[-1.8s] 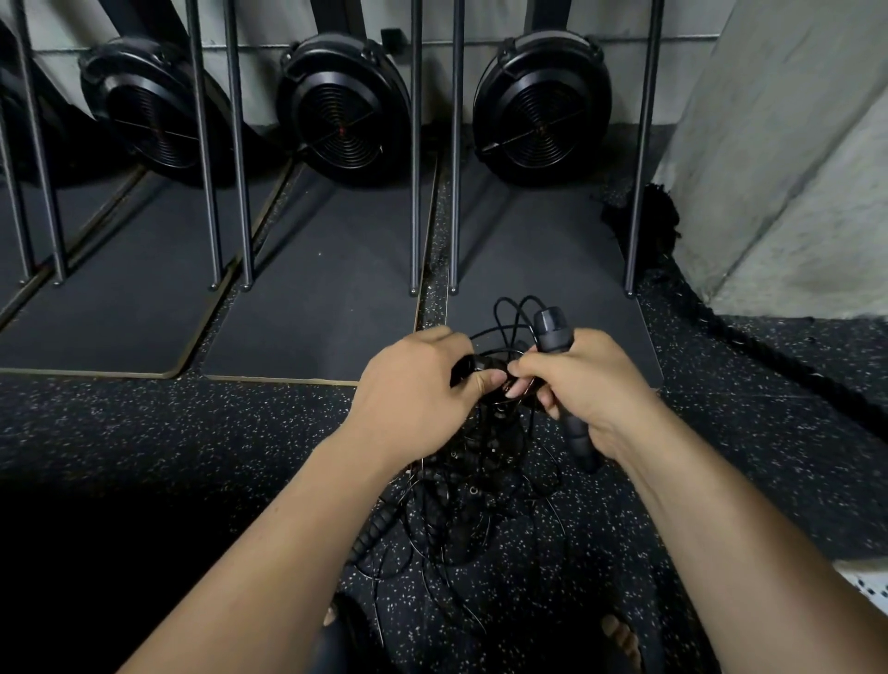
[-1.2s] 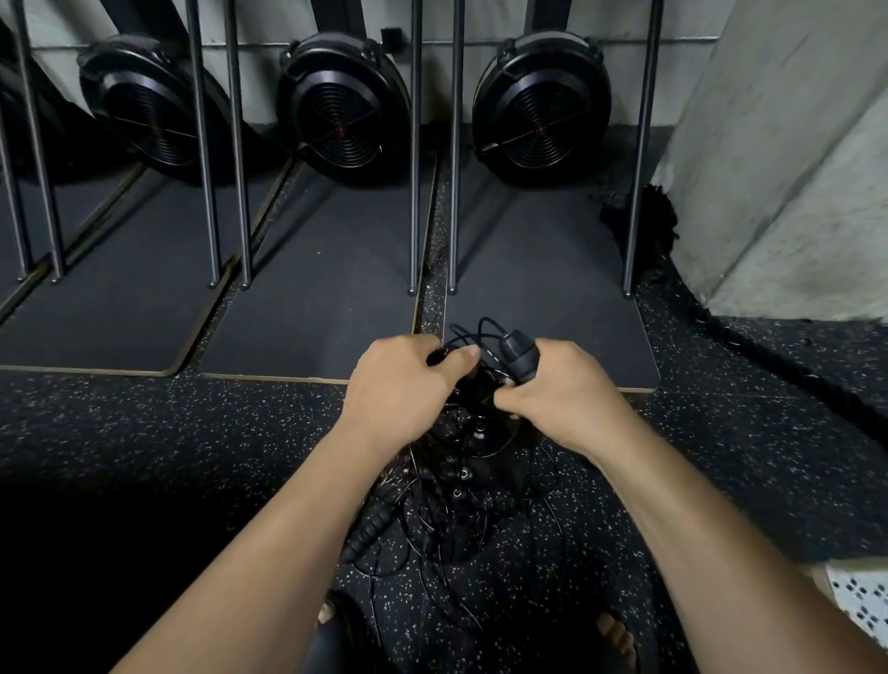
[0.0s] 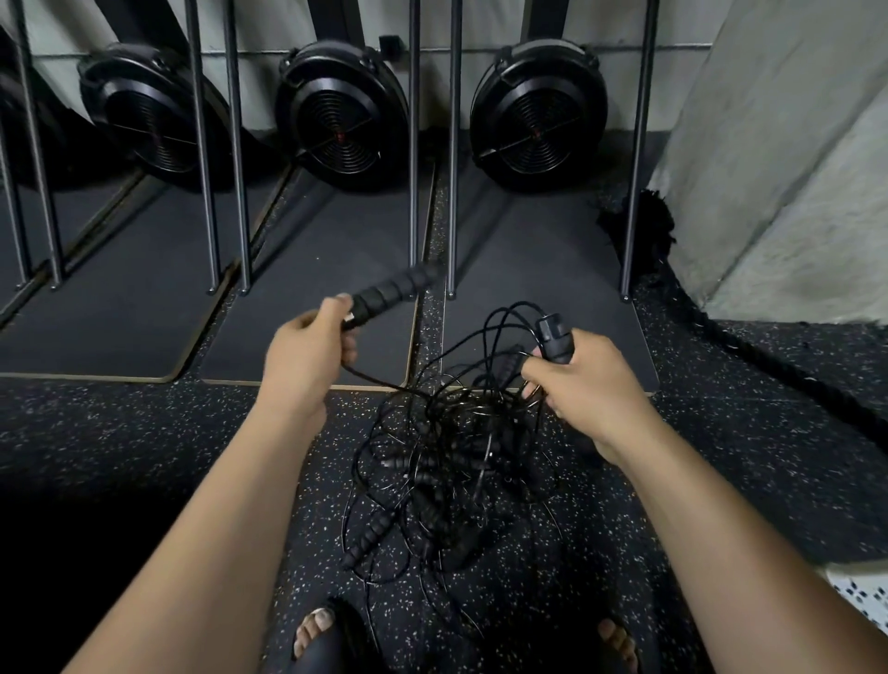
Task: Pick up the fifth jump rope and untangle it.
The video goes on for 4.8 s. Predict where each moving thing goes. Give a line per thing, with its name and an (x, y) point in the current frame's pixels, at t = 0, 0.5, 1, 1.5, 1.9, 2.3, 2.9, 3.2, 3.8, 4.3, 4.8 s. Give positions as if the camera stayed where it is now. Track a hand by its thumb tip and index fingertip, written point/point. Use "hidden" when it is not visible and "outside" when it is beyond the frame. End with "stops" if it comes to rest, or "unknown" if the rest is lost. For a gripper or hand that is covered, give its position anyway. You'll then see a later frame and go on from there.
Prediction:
black jump rope with foam handles: (558, 345) (522, 348) (531, 348) (567, 361) (596, 338) (530, 336) (557, 319) (585, 342) (604, 329) (611, 326) (596, 396)
tangled bundle of black jump ropes: (447, 459) (443, 459) (445, 465) (459, 459) (451, 435) (442, 451) (454, 443) (457, 449) (480, 456) (496, 456) (450, 448)
left hand: (342, 296)/(353, 317) (461, 349)/(471, 354) (464, 324)/(470, 341) (517, 410)/(471, 382) (437, 319)/(420, 344) (424, 347)/(446, 324) (467, 336)/(455, 355) (434, 371)/(423, 386) (514, 354)/(492, 317) (536, 370)/(517, 358) (447, 313)/(444, 339)
right hand: (529, 363)/(536, 367) (495, 371)/(499, 374) (475, 367)/(496, 358) (518, 319)/(527, 322) (549, 304)/(561, 306) (499, 342)/(515, 352) (512, 323)/(530, 332) (527, 305)/(547, 315) (536, 276)/(565, 285) (547, 264)/(572, 276) (529, 372)/(524, 347)

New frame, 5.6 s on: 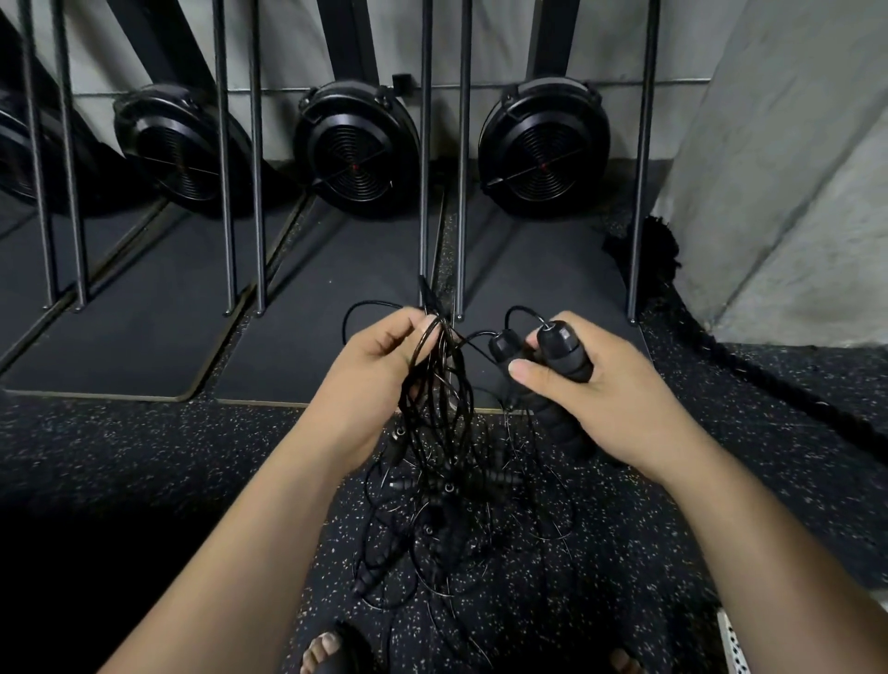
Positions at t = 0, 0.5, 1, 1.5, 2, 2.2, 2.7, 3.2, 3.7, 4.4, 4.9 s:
black jump rope with foam handles: (568, 357) (560, 365) (562, 387) (574, 360) (586, 344) (592, 342) (603, 345) (615, 332) (614, 328) (655, 333) (593, 394)
tangled bundle of black jump ropes: (441, 452) (452, 452) (456, 455) (452, 459) (463, 460) (468, 461) (457, 481) (448, 476) (455, 488) (436, 457) (428, 457)
left hand: (438, 321)/(437, 353) (452, 332)/(469, 353) (430, 322)/(456, 332) (432, 328)/(446, 355) (455, 360)/(474, 314) (469, 379)/(480, 311) (471, 413)/(469, 413) (455, 393)/(431, 400) (480, 417)/(477, 352) (376, 307)/(386, 300) (431, 332)/(447, 340)
right hand: (518, 366)/(538, 360) (512, 383)/(530, 372) (518, 413)/(545, 409) (524, 384)/(523, 357) (530, 364)/(527, 335) (537, 357)/(533, 325) (556, 372)/(565, 339) (565, 351)/(580, 329) (554, 345)/(563, 320) (607, 339)/(626, 333) (538, 351)/(548, 343)

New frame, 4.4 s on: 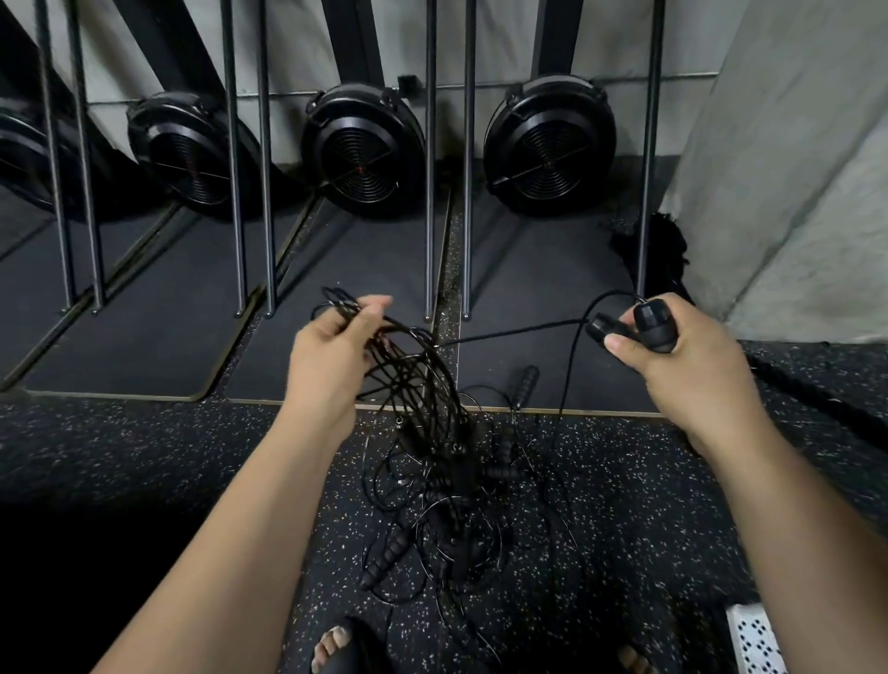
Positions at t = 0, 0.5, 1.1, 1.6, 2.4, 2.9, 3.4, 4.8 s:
black jump rope with foam handles: (656, 328) (595, 389) (561, 405) (623, 382) (763, 166) outside (750, 13) (595, 403)
tangled bundle of black jump ropes: (441, 452) (433, 451) (469, 486) (444, 457) (418, 468) (424, 483) (438, 496) (397, 503)
left hand: (381, 306)/(391, 299) (435, 330)/(450, 338) (498, 414)/(509, 412) (418, 316)/(410, 356) (368, 201)/(357, 278) (368, 284)/(331, 348) (373, 276)/(315, 338) (300, 177)/(194, 222)
right hand: (609, 335)/(627, 329) (540, 347)/(550, 340) (514, 353)/(511, 342) (580, 316)/(586, 310) (709, 10)/outside outside (670, 56)/outside (509, 349)/(527, 342)

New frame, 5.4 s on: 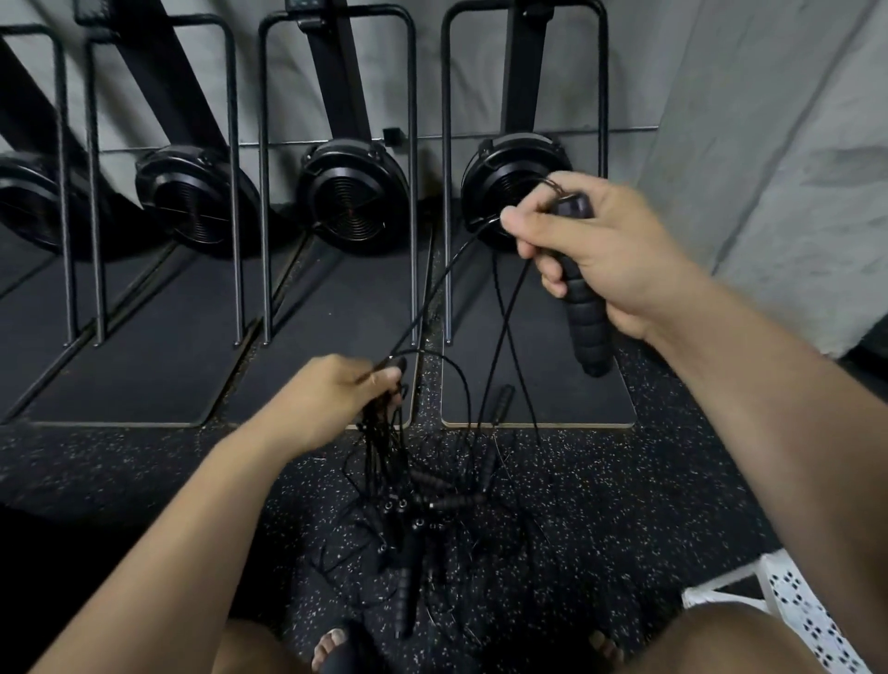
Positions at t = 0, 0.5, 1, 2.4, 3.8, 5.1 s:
black jump rope with foam handles: (583, 289) (536, 288) (535, 406) (582, 370) (544, 380) (547, 383)
tangled bundle of black jump ropes: (409, 500) (429, 501) (436, 483) (462, 474) (475, 499) (467, 495)
left hand: (398, 369)/(381, 412) (450, 388)/(445, 403) (470, 349)/(458, 373) (470, 380)/(460, 383) (503, 430)/(483, 431) (509, 395)/(499, 400)
right hand: (508, 225)/(528, 231) (449, 217)/(472, 228) (465, 328)/(483, 344) (563, 294)/(568, 306) (513, 310)/(520, 320) (508, 317)/(520, 333)

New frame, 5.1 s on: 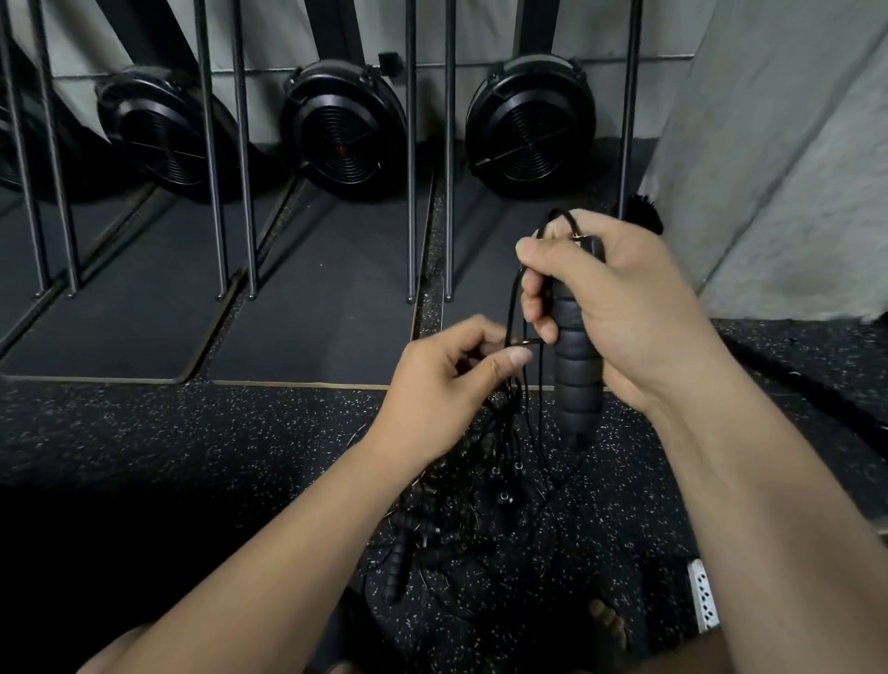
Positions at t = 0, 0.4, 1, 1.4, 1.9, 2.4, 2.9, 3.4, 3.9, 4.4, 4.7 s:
black jump rope with foam handles: (577, 341) (589, 340) (597, 349) (598, 348) (583, 348) (599, 324) (604, 317) (600, 326) (592, 392) (608, 330) (628, 312)
tangled bundle of black jump ropes: (465, 479) (459, 479) (442, 466) (434, 462) (452, 460) (472, 463) (471, 456) (484, 471) (471, 462) (449, 450) (449, 448)
left hand: (522, 355)/(509, 362) (497, 350)/(496, 363) (444, 310)/(449, 288) (307, 298)/(312, 293) (426, 322)/(436, 307) (494, 384)/(496, 359) (454, 369)/(473, 367) (524, 392)/(512, 371) (506, 356)/(501, 345) (463, 342)/(449, 354) (455, 354)/(449, 352)
right hand: (526, 249)/(543, 270) (549, 241)/(560, 259) (548, 256)/(553, 275) (556, 252)/(559, 269) (535, 258)/(542, 278) (569, 218)/(592, 238) (580, 207)/(601, 221) (562, 217)/(593, 236) (506, 309)/(517, 326) (582, 233)/(588, 247) (620, 201)/(631, 224)

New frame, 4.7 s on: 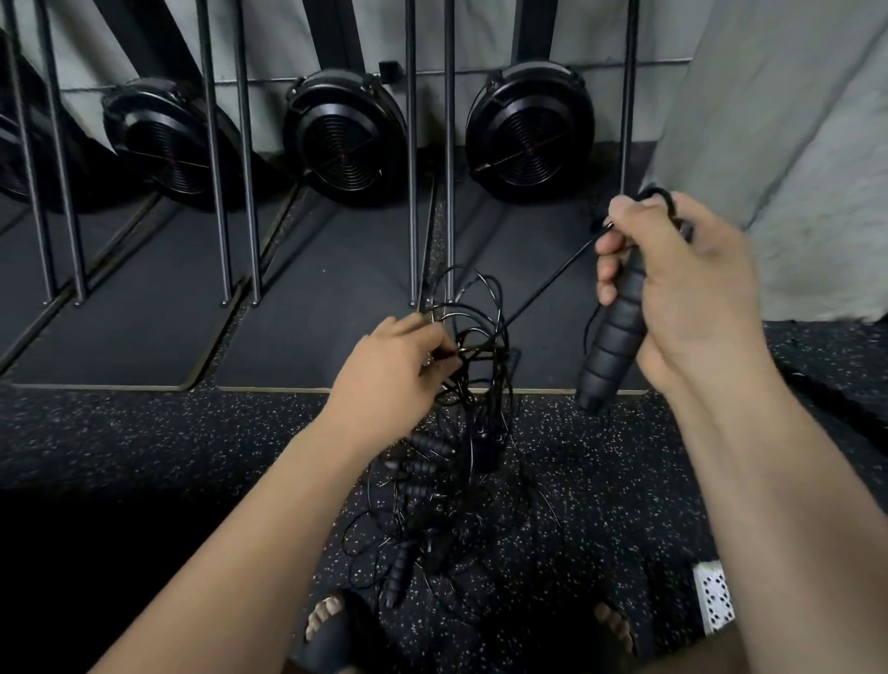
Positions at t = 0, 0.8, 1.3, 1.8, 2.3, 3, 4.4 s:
black jump rope with foam handles: (624, 317) (596, 326) (621, 306) (583, 326) (598, 315) (642, 295) (616, 314)
tangled bundle of black jump ropes: (451, 452) (481, 467) (466, 460) (475, 467) (483, 473) (481, 468) (470, 474)
left hand: (456, 359)/(450, 358) (494, 402)/(488, 363) (457, 380)/(459, 361) (466, 394)/(456, 380) (500, 406)/(479, 381) (487, 415)/(481, 388) (498, 387)/(490, 349)
right hand: (614, 208)/(626, 231) (566, 210)/(575, 236) (609, 192)/(624, 214) (558, 213)/(569, 233) (577, 197)/(587, 219) (638, 171)/(652, 191) (597, 195)/(609, 214)

